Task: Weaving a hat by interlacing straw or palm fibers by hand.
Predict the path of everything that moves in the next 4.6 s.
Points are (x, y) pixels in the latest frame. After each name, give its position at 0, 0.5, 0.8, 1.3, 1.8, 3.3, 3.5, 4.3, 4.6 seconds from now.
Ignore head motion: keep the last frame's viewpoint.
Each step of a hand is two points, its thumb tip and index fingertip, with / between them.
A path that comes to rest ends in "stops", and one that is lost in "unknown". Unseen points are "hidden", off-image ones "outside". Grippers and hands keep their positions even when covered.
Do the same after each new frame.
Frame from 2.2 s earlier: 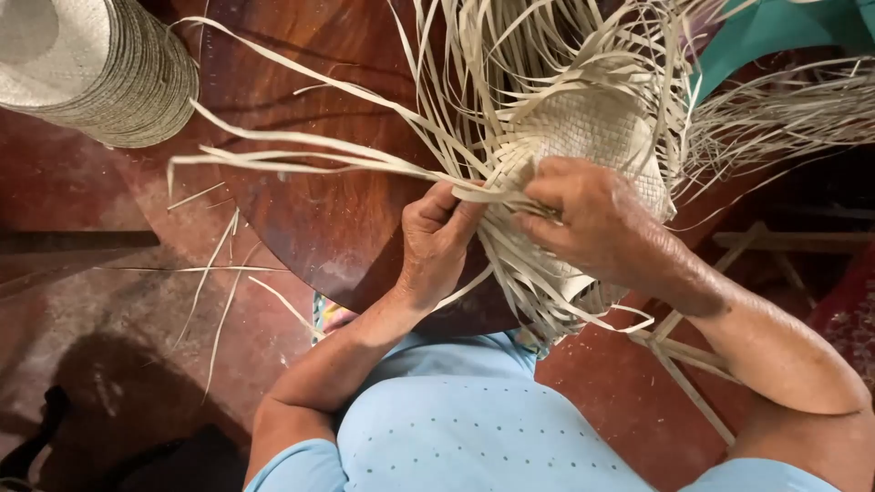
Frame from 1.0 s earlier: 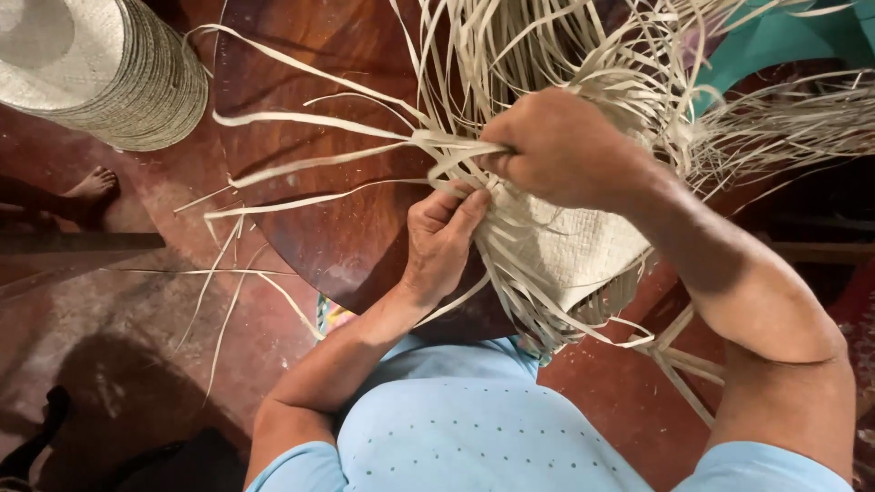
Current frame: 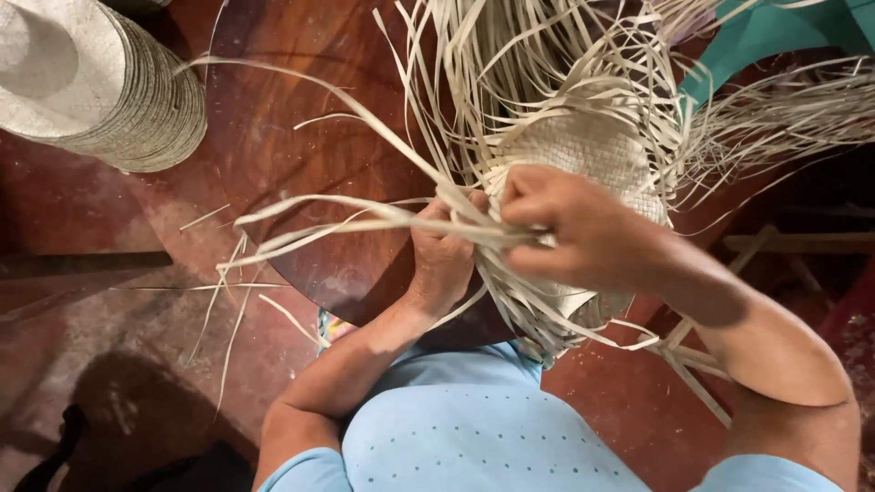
left hand: (484, 195)/(490, 214) (486, 193)/(495, 203) (485, 199)/(491, 203) (509, 202)/(506, 201) (487, 198)/(492, 212) (489, 194)/(494, 208) (478, 184)/(483, 185) (236, 63)/(170, 56) (357, 316)/(352, 320)
right hand: (515, 255)/(525, 254) (506, 232)/(531, 245) (527, 234)/(505, 239) (477, 176)/(473, 200) (484, 177)/(503, 193) (496, 318)/(526, 315) (537, 266)/(538, 274) (489, 335)/(545, 234) (508, 309)/(546, 251)

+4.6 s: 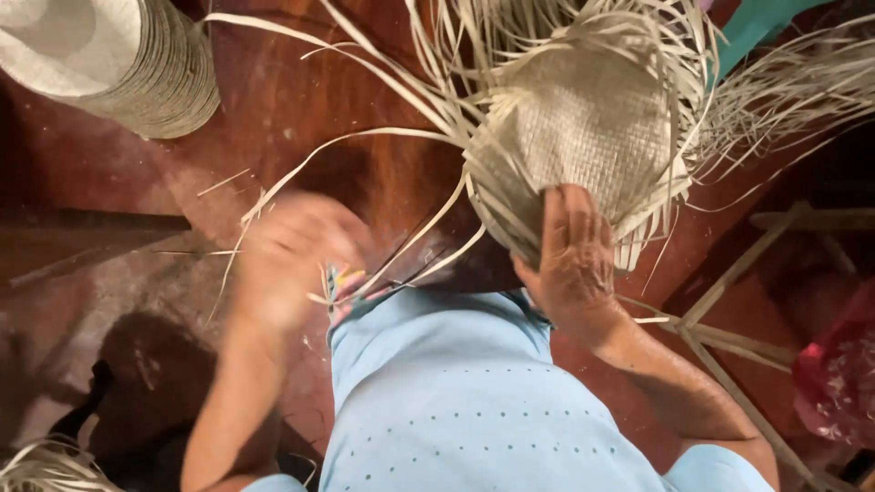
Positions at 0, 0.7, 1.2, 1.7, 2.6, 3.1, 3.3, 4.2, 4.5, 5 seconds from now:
partly woven straw hat with loose strands: (574, 137) (591, 155) (587, 82) (556, 9) (562, 60) (564, 55) (564, 58) (563, 52) (563, 60) (563, 67)
left hand: (354, 236)/(349, 242) outside/(482, 35) outside outside (464, 108)/(460, 110) (481, 105)/(483, 107) (456, 89)/(472, 111) (468, 62)/(471, 75) (457, 95)/(464, 106) (429, 111)/(423, 155)
right hand: (513, 254)/(553, 185) (497, 316)/(514, 308) (512, 242)/(521, 241) (498, 165)/(512, 181) (531, 185)/(536, 164) (446, 92)/(462, 94) (445, 94)/(466, 99) (488, 101)/(521, 137) (462, 131)/(497, 172) (462, 142)/(482, 175)

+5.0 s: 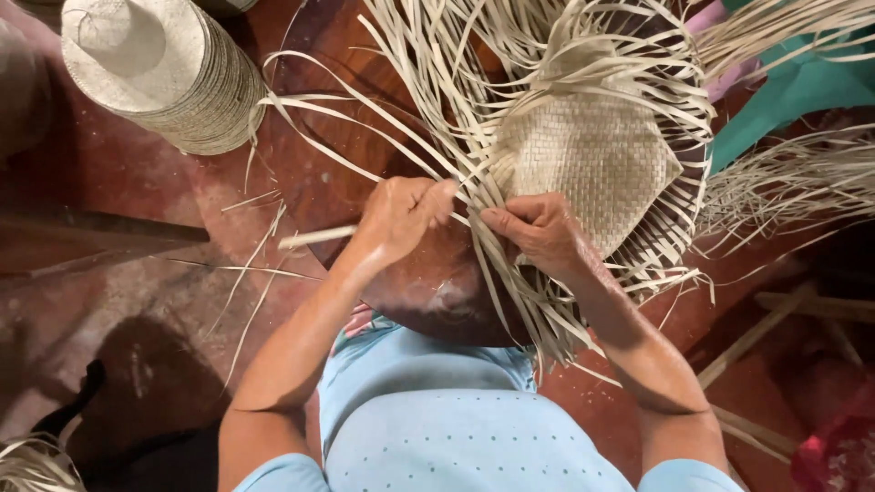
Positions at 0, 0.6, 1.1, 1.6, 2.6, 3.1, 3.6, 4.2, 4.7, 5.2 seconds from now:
left hand: (458, 184)/(448, 219) (466, 208)/(465, 205) (474, 212)/(476, 208) (474, 206)/(482, 207) (470, 194)/(474, 210) (472, 193)/(480, 195) (476, 186)/(484, 191) (486, 190)/(484, 178) (487, 189)/(485, 181) (513, 193)/(511, 180)
right hand: (485, 213)/(499, 244) (482, 213)/(490, 237) (493, 214)/(502, 239) (451, 180)/(462, 194) (450, 151)/(490, 178) (471, 199)/(491, 211) (525, 202)/(536, 207) (533, 181)/(534, 190) (523, 213)/(514, 218) (487, 180)/(464, 194)

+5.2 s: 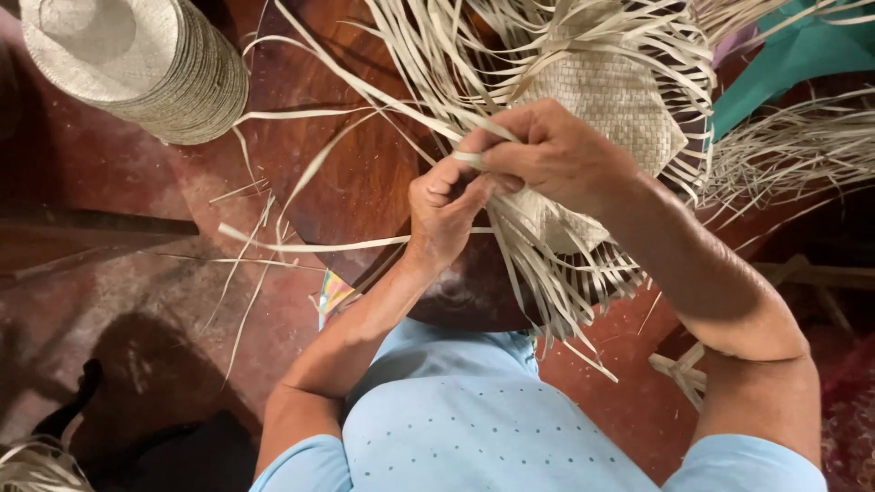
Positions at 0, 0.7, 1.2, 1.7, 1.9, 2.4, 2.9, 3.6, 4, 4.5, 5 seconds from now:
left hand: (513, 173)/(511, 159) (477, 163)/(472, 192) (491, 165)/(490, 164) (500, 173)/(501, 173) (495, 174)/(496, 169) (483, 166)/(486, 161) (490, 168)/(497, 176) (502, 154)/(511, 154) (496, 162)/(504, 162) (506, 168)/(509, 159) (487, 159)/(497, 156)
right hand: (487, 160)/(463, 176) (504, 176)/(525, 199) (529, 175)/(546, 187) (512, 189)/(516, 207) (500, 149)/(486, 180) (486, 157)/(487, 151) (471, 144)/(487, 143) (520, 208)/(522, 211) (533, 191)/(546, 209) (512, 137)/(491, 161) (501, 137)/(507, 136)

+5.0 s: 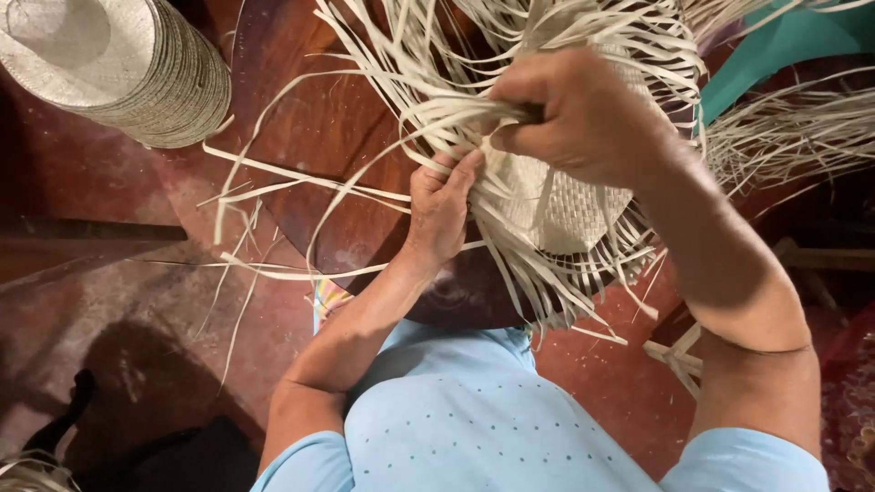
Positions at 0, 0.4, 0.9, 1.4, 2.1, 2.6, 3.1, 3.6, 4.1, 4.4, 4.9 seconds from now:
left hand: (476, 156)/(486, 153) (482, 157)/(491, 142) (489, 157)/(500, 157) (493, 145)/(500, 143) (410, 105)/(425, 116) (304, 73)/(278, 78) (467, 150)/(464, 161) (472, 148)/(475, 149) (479, 151)/(468, 130) (470, 143)/(472, 148) (497, 137)/(490, 142)
right hand: (489, 134)/(496, 133) (485, 132)/(493, 150) (470, 128)/(497, 136) (589, 144)/(638, 89) (541, 233)/(529, 234) (536, 230)/(527, 231) (524, 229)/(525, 236) (647, 158)/(649, 156) (467, 129)/(483, 149) (450, 145)/(463, 151) (511, 157)/(540, 202)

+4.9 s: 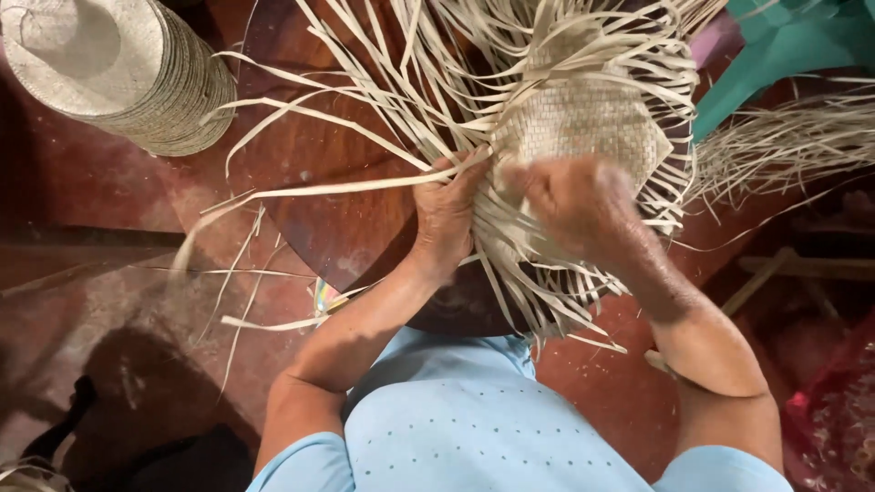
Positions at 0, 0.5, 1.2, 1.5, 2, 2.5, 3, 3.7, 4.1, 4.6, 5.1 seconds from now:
left hand: (496, 145)/(489, 150) (430, 222)/(416, 217) (477, 210)/(475, 203) (464, 216)/(466, 207) (474, 213)/(478, 205) (469, 189)/(471, 182) (472, 195)/(476, 195) (480, 186)/(484, 190) (483, 186)/(483, 180) (488, 193)/(491, 191) (484, 187)/(479, 202)
right hand: (509, 165)/(538, 209) (498, 216)/(508, 249) (481, 213)/(489, 245) (494, 221)/(514, 252) (460, 196)/(462, 198) (462, 155)/(486, 180) (453, 179)/(503, 192) (522, 205)/(537, 209) (513, 212)/(516, 218) (481, 170)/(471, 195) (475, 155)/(488, 173)

